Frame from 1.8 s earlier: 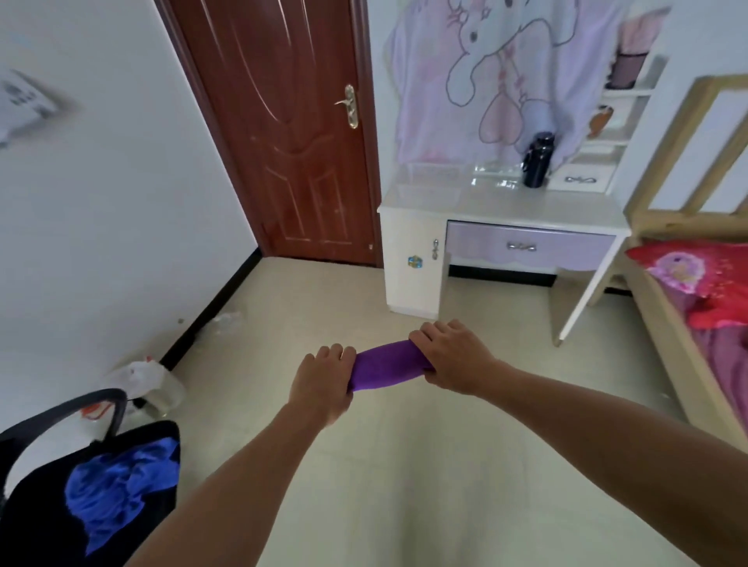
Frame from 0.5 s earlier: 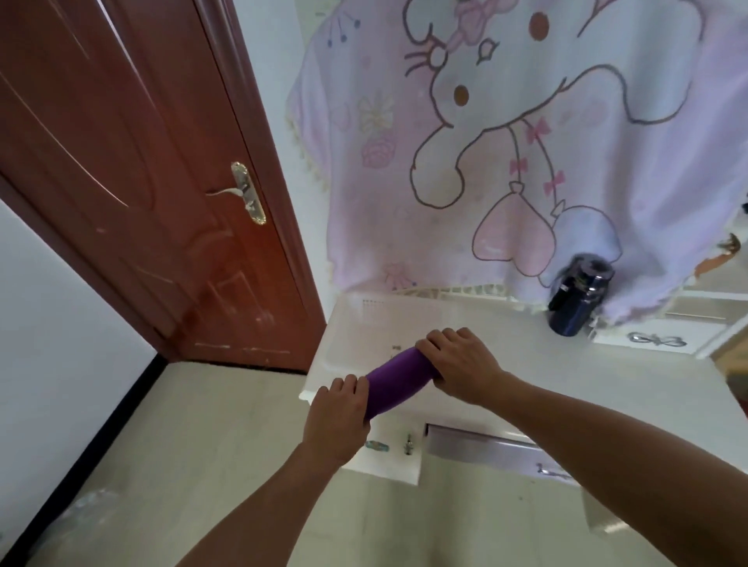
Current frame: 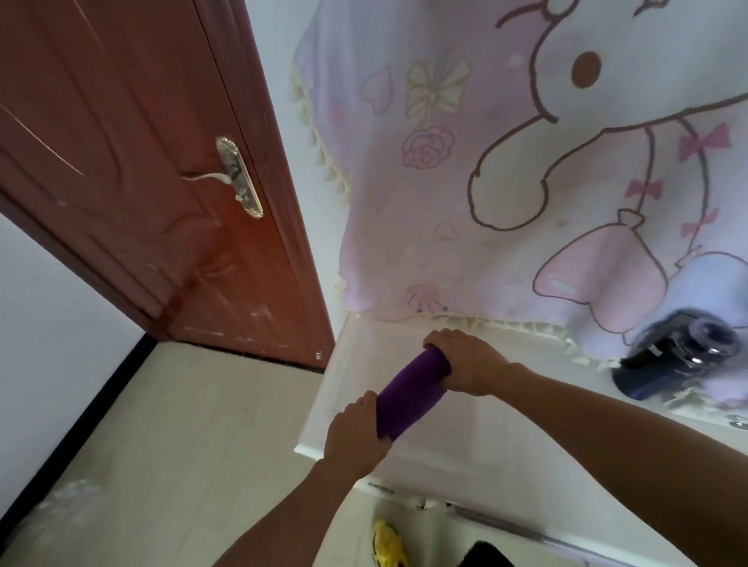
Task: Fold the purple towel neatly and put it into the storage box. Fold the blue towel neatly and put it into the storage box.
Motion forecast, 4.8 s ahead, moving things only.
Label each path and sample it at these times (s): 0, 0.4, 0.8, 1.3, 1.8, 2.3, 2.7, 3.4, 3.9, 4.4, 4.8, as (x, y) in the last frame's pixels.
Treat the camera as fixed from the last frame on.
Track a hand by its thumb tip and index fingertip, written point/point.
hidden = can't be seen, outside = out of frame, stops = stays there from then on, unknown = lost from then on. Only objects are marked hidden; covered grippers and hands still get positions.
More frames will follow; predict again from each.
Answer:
purple towel: (411, 393) (391, 391) (377, 395) (374, 399) (375, 401) (375, 401) hidden hidden hidden hidden hidden
left hand: (394, 435)/(380, 407) (381, 424)/(368, 410) (386, 428)/(376, 427) (400, 428)/(387, 415) (396, 452)/(378, 434) (347, 496)/(327, 484) outside unknown
right hand: (439, 383)/(426, 351) (400, 361)/(387, 340) (385, 355)/(375, 341) (403, 384)/(378, 361) (414, 382)/(388, 358) (390, 368)/(375, 371) outside unknown

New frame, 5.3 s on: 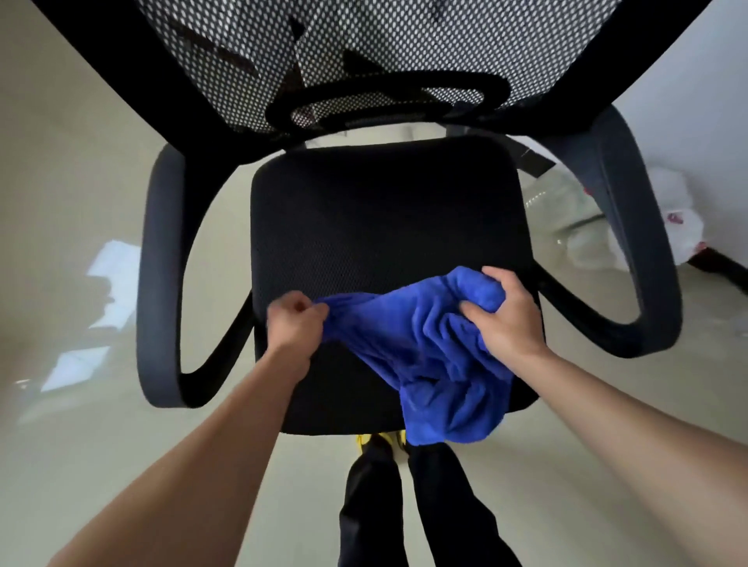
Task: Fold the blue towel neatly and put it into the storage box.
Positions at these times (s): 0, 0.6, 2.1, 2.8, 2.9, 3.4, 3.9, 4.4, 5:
blue towel: (430, 345) (413, 333) (418, 338) (403, 294) (399, 297) (396, 305) (389, 292) stops
left hand: (323, 311)/(315, 317) (355, 333)/(328, 342) (322, 323)/(340, 318) (300, 273)/(304, 285) (276, 270)/(281, 282) (347, 201)/(335, 212) (291, 182)/(290, 193) (293, 295)/(284, 302) (406, 379)/(403, 399)
right hand: (462, 302)/(483, 271) (473, 317)/(478, 317) (491, 323)/(479, 318) (439, 158)/(448, 176) (448, 164)/(455, 163) (479, 239)/(491, 243) (476, 170)/(496, 167) (493, 243)/(503, 247) (482, 384)/(492, 397)

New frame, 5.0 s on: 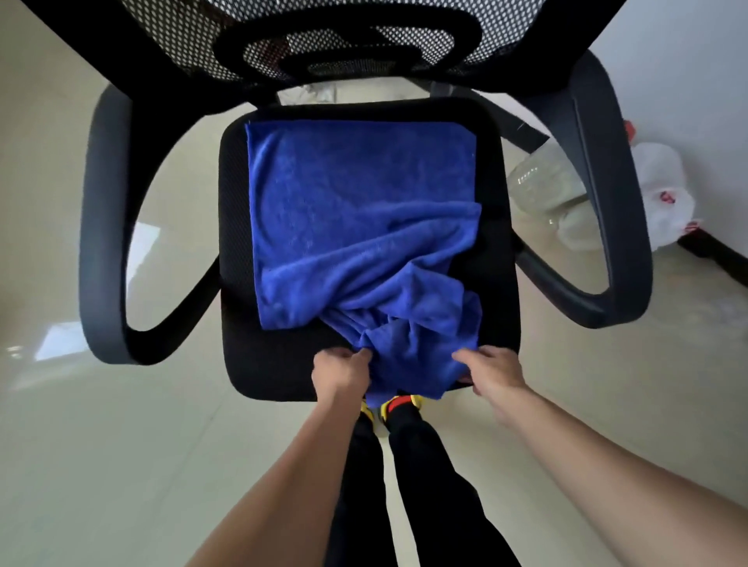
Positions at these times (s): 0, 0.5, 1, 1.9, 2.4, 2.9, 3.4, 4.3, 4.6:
blue towel: (372, 260) (374, 270) (358, 379) (388, 538) (372, 482) (369, 385) (369, 315) (367, 277) (364, 275)
left hand: (373, 348)/(370, 367) (338, 364)/(339, 377) (235, 497)/(249, 518) outside outside (231, 402)/(222, 412) (218, 257)/(228, 253) (261, 191)/(246, 192) (259, 256)/(245, 273)
right hand: (453, 356)/(461, 368) (507, 356)/(505, 371) (511, 504)/(523, 533) outside (541, 548)/(553, 566) (545, 401)/(549, 382) (498, 220)/(504, 239) (466, 181)/(473, 188) (469, 252)/(477, 261)

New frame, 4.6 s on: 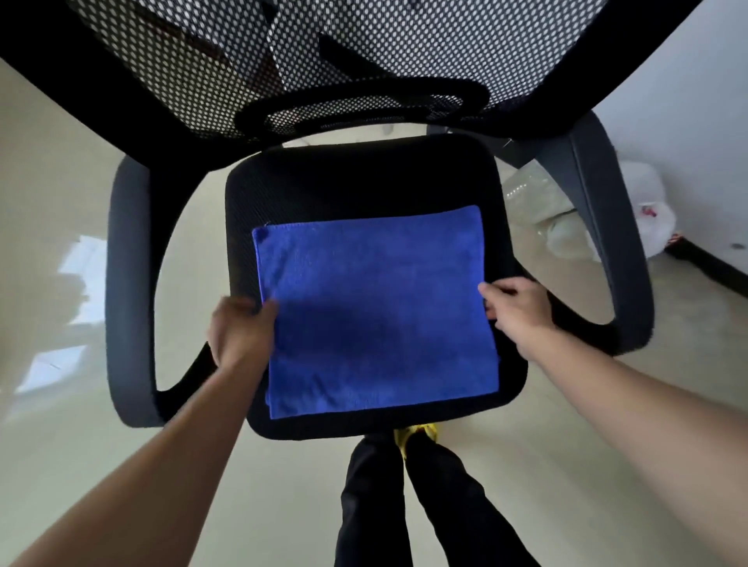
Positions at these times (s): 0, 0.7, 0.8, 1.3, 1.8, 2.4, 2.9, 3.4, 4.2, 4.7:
blue towel: (376, 311) (376, 304) (377, 310) (378, 314) (383, 333) (379, 326) (381, 337) (383, 328) (386, 321) (386, 321)
left hand: (273, 301)/(260, 317) (262, 287)/(265, 303) (274, 291)/(275, 303) (278, 354)/(280, 368) (269, 446)/(275, 450) (301, 460)/(302, 456) (274, 369)/(275, 363) (262, 255)/(259, 253) (300, 264)/(299, 260) (310, 393)/(295, 399)
right hand: (476, 284)/(484, 291) (479, 252)/(483, 268) (472, 258)/(474, 272) (486, 315)/(488, 322) (519, 405)/(530, 416) (484, 431)/(499, 440) (488, 335)/(485, 337) (470, 219)/(474, 225) (411, 248)/(407, 249) (433, 335)/(428, 335)

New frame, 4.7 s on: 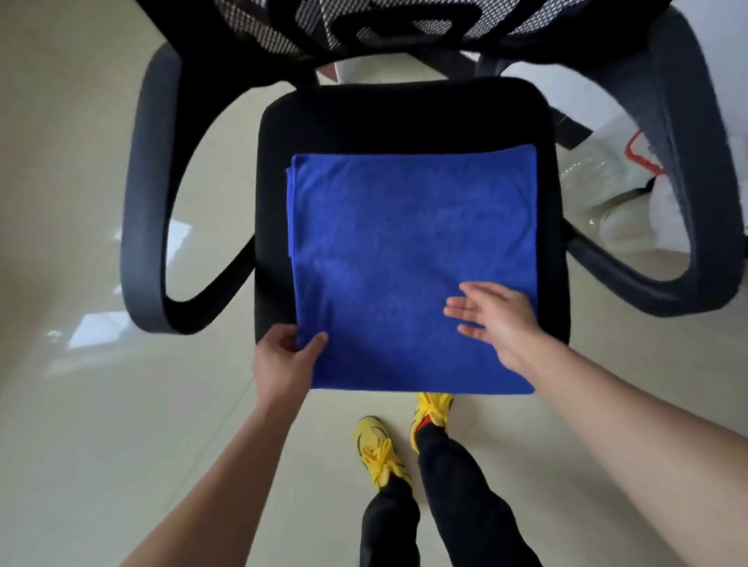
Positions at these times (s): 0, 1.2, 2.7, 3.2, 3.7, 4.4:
blue towel: (415, 271) (415, 271) (415, 271) (409, 257) (416, 328) (417, 255)
left hand: (324, 335)/(307, 339) (288, 311)/(281, 309) (312, 315)/(295, 287) (306, 355)/(299, 359) (302, 433)/(297, 428) (286, 208)/(290, 210)
right hand: (462, 287)/(457, 288) (475, 250)/(469, 255) (501, 270)/(526, 281) (517, 357)/(527, 364) (537, 429)/(547, 434) (538, 196)/(536, 203)

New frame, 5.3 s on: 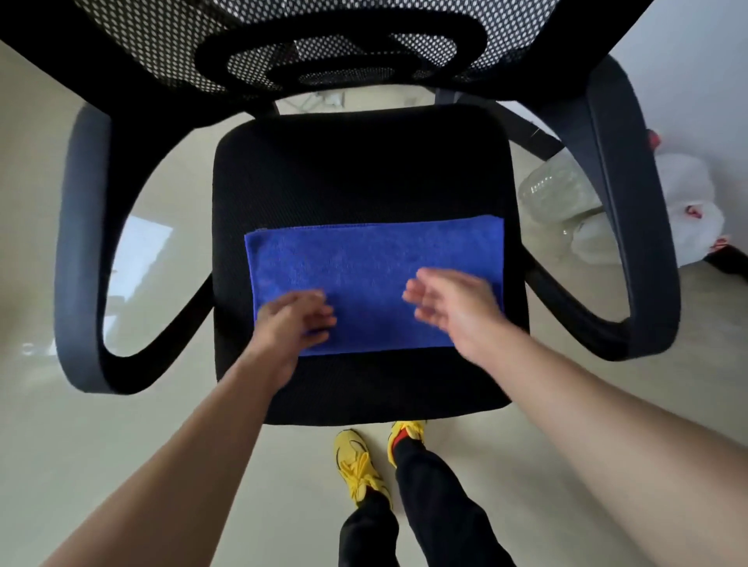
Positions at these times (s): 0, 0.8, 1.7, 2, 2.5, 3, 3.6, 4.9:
blue towel: (375, 285) (378, 288) (297, 299) (304, 301) (305, 297) (310, 298) (358, 293) (346, 328)
left hand: (317, 301)/(321, 296) (315, 344)/(295, 238) (237, 353)/(229, 329) (230, 360)/(227, 338) (280, 328)/(268, 256) (275, 354)/(257, 252) (328, 266)/(332, 272) (325, 334)/(336, 268)
right hand: (424, 275)/(420, 275) (483, 282)/(516, 268) (290, 274)/(316, 264) (249, 293)/(270, 276) (329, 244)/(330, 233) (369, 317)/(375, 315) (404, 313)/(411, 300) (360, 357)/(377, 362)

